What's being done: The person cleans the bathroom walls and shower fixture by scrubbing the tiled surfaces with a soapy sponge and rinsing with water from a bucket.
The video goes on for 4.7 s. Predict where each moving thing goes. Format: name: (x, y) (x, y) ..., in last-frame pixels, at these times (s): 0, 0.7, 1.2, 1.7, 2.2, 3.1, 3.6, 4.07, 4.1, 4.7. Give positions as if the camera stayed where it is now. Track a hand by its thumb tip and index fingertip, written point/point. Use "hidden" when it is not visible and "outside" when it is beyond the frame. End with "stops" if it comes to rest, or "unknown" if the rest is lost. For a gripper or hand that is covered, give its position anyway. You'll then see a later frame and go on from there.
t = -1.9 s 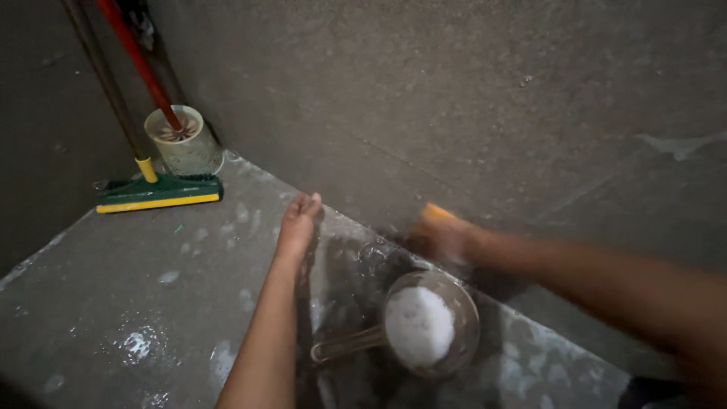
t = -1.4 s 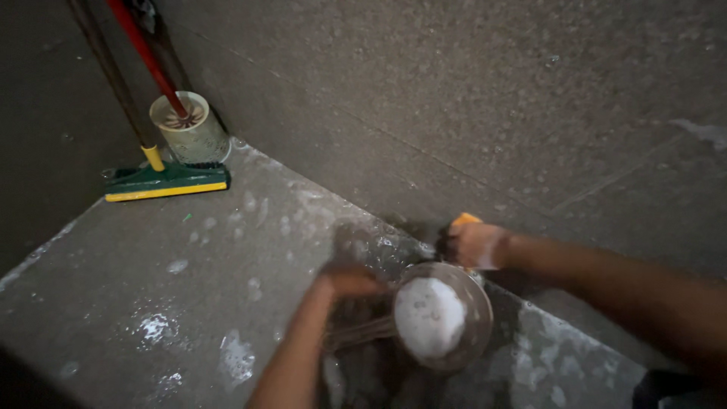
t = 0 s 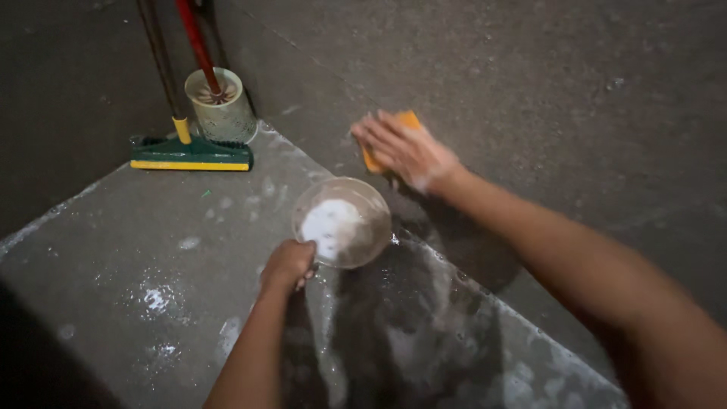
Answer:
orange sponge: (390, 139) (402, 172) (332, 127) (322, 125) (422, 187) (498, 246) (474, 234) (512, 275) (531, 285) (626, 347)
clear plastic water dipper with handle: (342, 223) (277, 199) (264, 199) (264, 204) (295, 217) (427, 283) (368, 255) (341, 229) (343, 232) (505, 323)
left hand: (312, 246)/(309, 271) (272, 236)/(286, 258) (262, 236)/(274, 254) (265, 244)/(278, 262) (282, 250)/(290, 274) (377, 284)/(378, 294) (324, 265)/(323, 277) (299, 250)/(299, 271) (302, 250)/(301, 271) (452, 294)/(442, 307)
right hand: (391, 176)/(364, 145) (394, 203)/(381, 193) (342, 167)/(325, 160) (353, 176)/(334, 170) (407, 217)/(395, 206) (501, 277)/(487, 261) (490, 272)/(477, 261) (508, 301)/(503, 294) (520, 308)/(516, 302) (598, 377)/(584, 359)

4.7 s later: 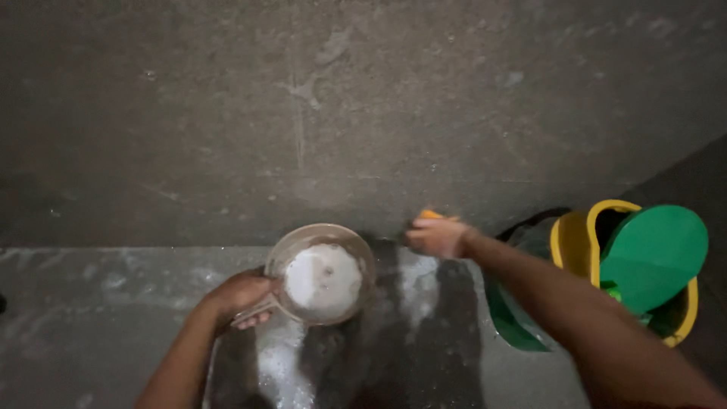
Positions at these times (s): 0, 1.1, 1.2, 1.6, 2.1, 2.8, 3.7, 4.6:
orange sponge: (432, 218) (187, 301) (158, 291) (57, 328) outside hidden hidden hidden
clear plastic water dipper with handle: (321, 274) (134, 304) (94, 310) outside outside hidden hidden hidden
left hand: (279, 280)/(283, 295) (117, 336)/(132, 357) (85, 349)/(106, 366) outside/(26, 376) outside unknown
right hand: (429, 251)/(417, 245) (181, 318)/(154, 310) (153, 322)/(127, 311) (63, 340)/(49, 306) outside unknown

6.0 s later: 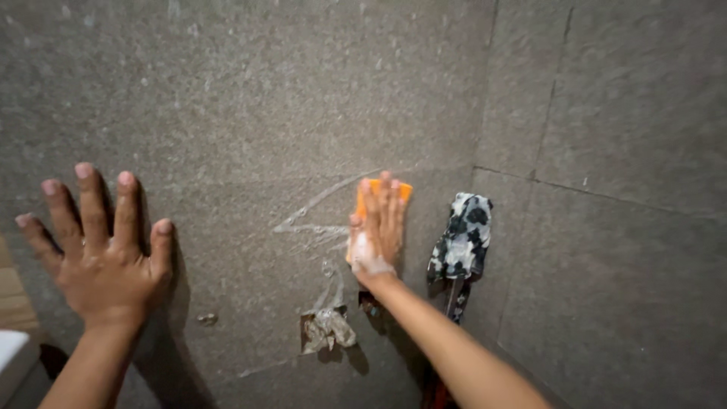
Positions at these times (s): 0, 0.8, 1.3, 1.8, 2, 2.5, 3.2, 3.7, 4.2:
orange sponge: (381, 210) (344, 52) (200, 126) (290, 171) (394, 226) (283, 193) (226, 266) (88, 298) (246, 269)
left hand: (161, 224)/(127, 174) (161, 239)/(124, 196) (40, 264)/outside (100, 258)/(20, 231) (122, 261)/(31, 241) (139, 279)/(70, 253) (132, 336)/(83, 298) outside (149, 387)/(104, 362)
right hand: (382, 196)/(385, 173) (311, 53)/(334, 26) (187, 153)/(159, 135) (275, 195)/(268, 169) (385, 214)/(411, 192) (265, 222)/(273, 177) (242, 281)/(191, 268) (123, 328)/(62, 298) (242, 298)/(226, 266)

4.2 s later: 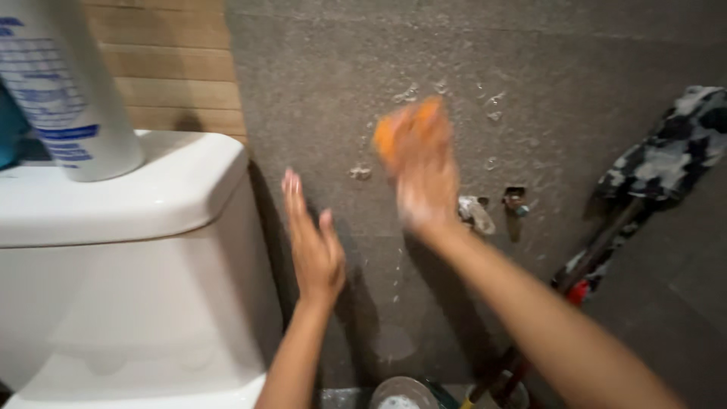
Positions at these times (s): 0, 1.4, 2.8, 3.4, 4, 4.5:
orange sponge: (411, 134) (330, 205) (412, 107) (514, 215) (526, 229) (531, 232)
left hand: (326, 210)/(296, 178) (314, 248)/(290, 224) (380, 213)/(377, 177) (399, 223)/(397, 188) (407, 221)/(404, 184) (415, 226)/(414, 191)
right hand: (398, 164)/(396, 125) (326, 222)/(305, 204) (401, 131)/(414, 97) (515, 218)/(536, 197) (525, 228)/(534, 211) (517, 239)/(522, 223)

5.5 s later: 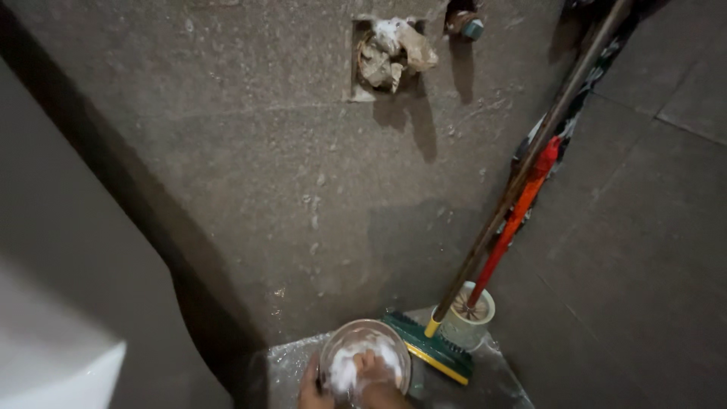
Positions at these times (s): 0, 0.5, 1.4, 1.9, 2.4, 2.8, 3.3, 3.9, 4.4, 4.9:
orange sponge: (366, 362) (435, 163) (202, 46) (198, 87) (466, 115) (422, 123) (449, 191) (254, 221) (266, 270) (210, 199)
clear plastic water dipper with handle: (365, 362) (359, 392) stops
left hand: (333, 375)/(316, 352) (321, 306)/(303, 289) (206, 226)/(158, 204) (212, 239)/(161, 222) (288, 221)/(235, 156) (309, 240)/(250, 153) (307, 276)/(260, 231) (244, 319)/(215, 302) (249, 303)/(224, 287) (202, 311)/(201, 294)
right hand: (356, 387)/(358, 355) (440, 180)/(453, 159) (217, 110)/(171, 84) (239, 150)/(172, 127) (432, 139)/(464, 101) (419, 136)/(449, 107) (420, 201)/(457, 179) (266, 247)/(246, 238) (265, 292)/(241, 283) (214, 233)/(197, 216)

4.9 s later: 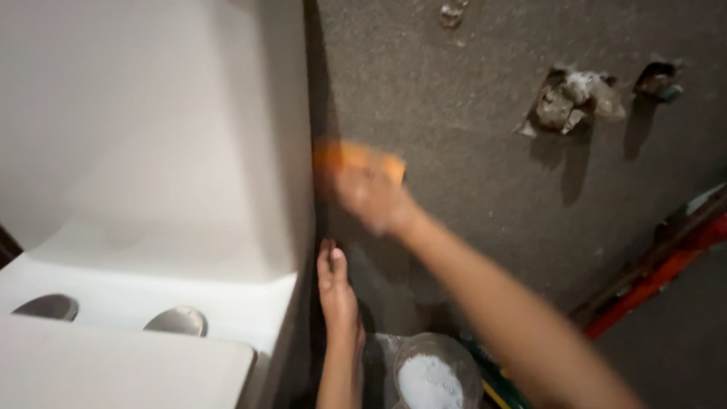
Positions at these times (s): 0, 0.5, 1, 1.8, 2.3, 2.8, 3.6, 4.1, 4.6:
orange sponge: (354, 167) (356, 51) (350, 149) (405, 331) (412, 345) (504, 234) (533, 183) (567, 185) (510, 159)
clear plastic water dipper with handle: (435, 376) (435, 376) (435, 376) (435, 376) (421, 349) (449, 355) stops
left hand: (336, 252)/(329, 240) (328, 257)/(323, 248) (325, 242)/(315, 233) (367, 322)/(357, 305) (379, 340)/(374, 322) (394, 250)/(381, 230) (416, 202)/(407, 157) (409, 211)/(397, 167) (373, 245)/(374, 202)
right hand: (349, 195)/(342, 178) (378, 111)/(335, 62) (362, 176)/(337, 159) (408, 339)/(402, 320) (401, 362)/(397, 341) (499, 232)/(517, 226) (496, 196)/(541, 171) (515, 175)/(536, 159) (445, 196)/(446, 167)

